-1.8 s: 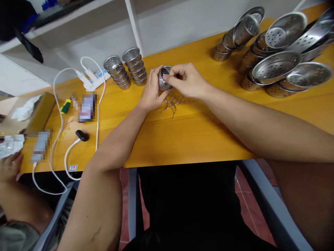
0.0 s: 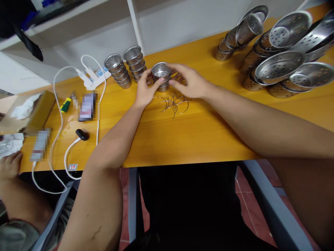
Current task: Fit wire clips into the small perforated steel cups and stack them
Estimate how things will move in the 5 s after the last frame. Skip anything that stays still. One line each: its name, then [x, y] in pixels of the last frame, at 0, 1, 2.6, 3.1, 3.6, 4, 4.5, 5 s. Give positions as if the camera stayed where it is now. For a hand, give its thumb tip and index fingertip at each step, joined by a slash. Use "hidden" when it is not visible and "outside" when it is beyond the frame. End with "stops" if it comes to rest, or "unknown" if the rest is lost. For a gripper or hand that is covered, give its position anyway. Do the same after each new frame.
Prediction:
small perforated steel cup: [161, 73] [165, 73] [164, 64] stops
small perforated steel cup: [249, 29] [249, 29] hidden [184, 38] [163, 76] [163, 76] [160, 74] [149, 67]
left hand: [160, 82]/[156, 70] [164, 83]/[159, 63] [159, 87]/[159, 83] [167, 80]/[157, 62] [170, 86]/[163, 65] [169, 87]/[163, 65] [169, 83]/[158, 65] [155, 75]/[141, 55]
right hand: [164, 83]/[161, 68] [165, 79]/[161, 78] unknown

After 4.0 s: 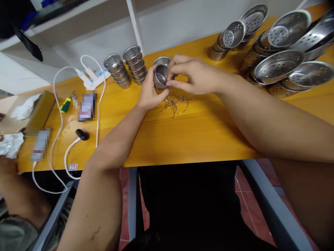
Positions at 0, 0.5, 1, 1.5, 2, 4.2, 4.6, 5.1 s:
small perforated steel cup: [162, 76] [159, 74] [148, 67] [152, 67] [160, 66] [164, 56] stops
small perforated steel cup: [233, 35] [233, 35] [233, 35] [233, 35] [233, 35] [233, 33] [226, 13] [162, 81]
stack of perforated steel cups: [163, 80] [163, 80] [163, 80] [163, 80] [164, 85] [166, 70] stops
left hand: [168, 87]/[162, 65] [168, 82]/[157, 64] [154, 75]/[140, 54] [156, 75]/[150, 59] [162, 77]/[153, 58] [164, 88]/[165, 85] [165, 83]/[162, 75] [170, 92]/[166, 68]
right hand: [164, 88]/[167, 90] [162, 84]/[172, 79] [166, 97]/[172, 97] [164, 79]/[165, 61] [164, 77]/[163, 59] [219, 53]/[222, 45] [215, 32]/[211, 37] [155, 95]/[163, 93]

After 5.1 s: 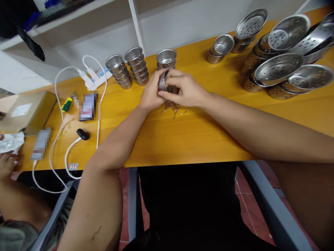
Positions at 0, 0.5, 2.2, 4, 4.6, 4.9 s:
small perforated steel cup: [165, 82] [163, 82] [162, 73] [165, 62] [163, 60] [162, 56]
stack of perforated steel cups: [168, 68] [168, 68] hidden [164, 82] [164, 80] [162, 76]
left hand: [172, 93]/[167, 70] [169, 94]/[164, 71] [162, 85]/[151, 60] [165, 82]/[153, 54] [165, 79]/[154, 54] [161, 81]/[159, 83]
right hand: [156, 96]/[165, 94] [163, 94]/[168, 93] [166, 84]/[165, 73] [165, 71]/[168, 67] [167, 77]/[165, 56] [164, 87]/[165, 82]

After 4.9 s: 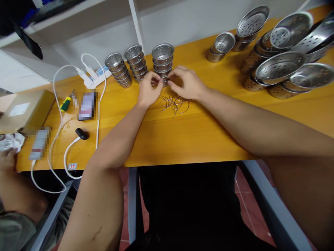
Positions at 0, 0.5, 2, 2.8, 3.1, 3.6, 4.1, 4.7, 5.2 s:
small perforated steel cup: [163, 54] [160, 45] stops
stack of perforated steel cups: [164, 73] [164, 64] stops
small perforated steel cup: [224, 43] [218, 43] [165, 77] [165, 79] [159, 73] [170, 68] [186, 64] [187, 67] [187, 67]
small perforated steel cup: [215, 55] [210, 55] [159, 86] [158, 87] [154, 83] [157, 85] [161, 80] [163, 85] [164, 84]
curved wire clip: hidden hidden [171, 80] [174, 77] [170, 95] hidden hidden hidden hidden
left hand: [162, 80]/[160, 81] [160, 85]/[163, 84] [165, 76]/[165, 76] [159, 74]/[165, 76] [154, 71]/[156, 73] [161, 82]/[160, 71] [168, 93]/[161, 70] [171, 98]/[167, 77] [170, 97]/[167, 77]
right hand: [165, 85]/[166, 81] [199, 58]/[214, 34] [166, 83]/[168, 87] [174, 73]/[175, 81] [166, 98]/[177, 94] [171, 77]/[170, 78] [180, 70]/[183, 72] [167, 94]/[161, 93] [162, 92]/[167, 89]

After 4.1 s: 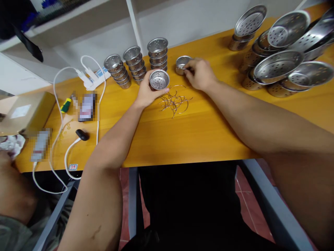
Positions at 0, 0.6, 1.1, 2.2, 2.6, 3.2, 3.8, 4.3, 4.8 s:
small perforated steel cup: [159, 81] [161, 86] [161, 85] [166, 75] [189, 53] [184, 62] stops
left hand: [166, 94]/[159, 71] [169, 99]/[164, 78] [169, 98]/[164, 78] [167, 91]/[161, 69] [165, 89]/[162, 77] [163, 90]/[164, 80] [163, 90]/[164, 81] [164, 90]/[165, 81] [164, 91]/[166, 83]
right hand: [177, 71]/[181, 73] [164, 95]/[159, 94] [160, 93]/[164, 90] [166, 85]/[169, 87] [189, 65]/[186, 63] [186, 71]/[183, 69] [202, 52]/[209, 32] unknown

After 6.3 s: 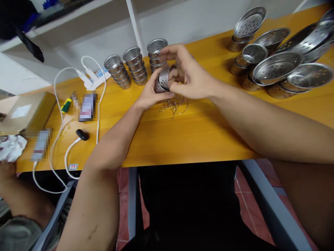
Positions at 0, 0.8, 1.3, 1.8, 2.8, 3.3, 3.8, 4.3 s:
small perforated steel cup: [165, 77] [164, 77] [162, 80] [161, 78] [158, 76] [188, 39] [185, 55] [185, 55]
left hand: [175, 93]/[170, 68] [161, 79]/[164, 78] [160, 85]/[163, 78] [160, 83]/[162, 77] [158, 77]/[158, 77] [159, 78]/[159, 74] [160, 79]/[161, 75] [167, 90]/[160, 76]
right hand: [164, 93]/[154, 60] [168, 85]/[162, 80] [158, 86]/[172, 88] [159, 86]/[172, 87] [162, 90]/[170, 84] [178, 56]/[188, 60] [179, 65]/[181, 68] [179, 69]/[182, 66]

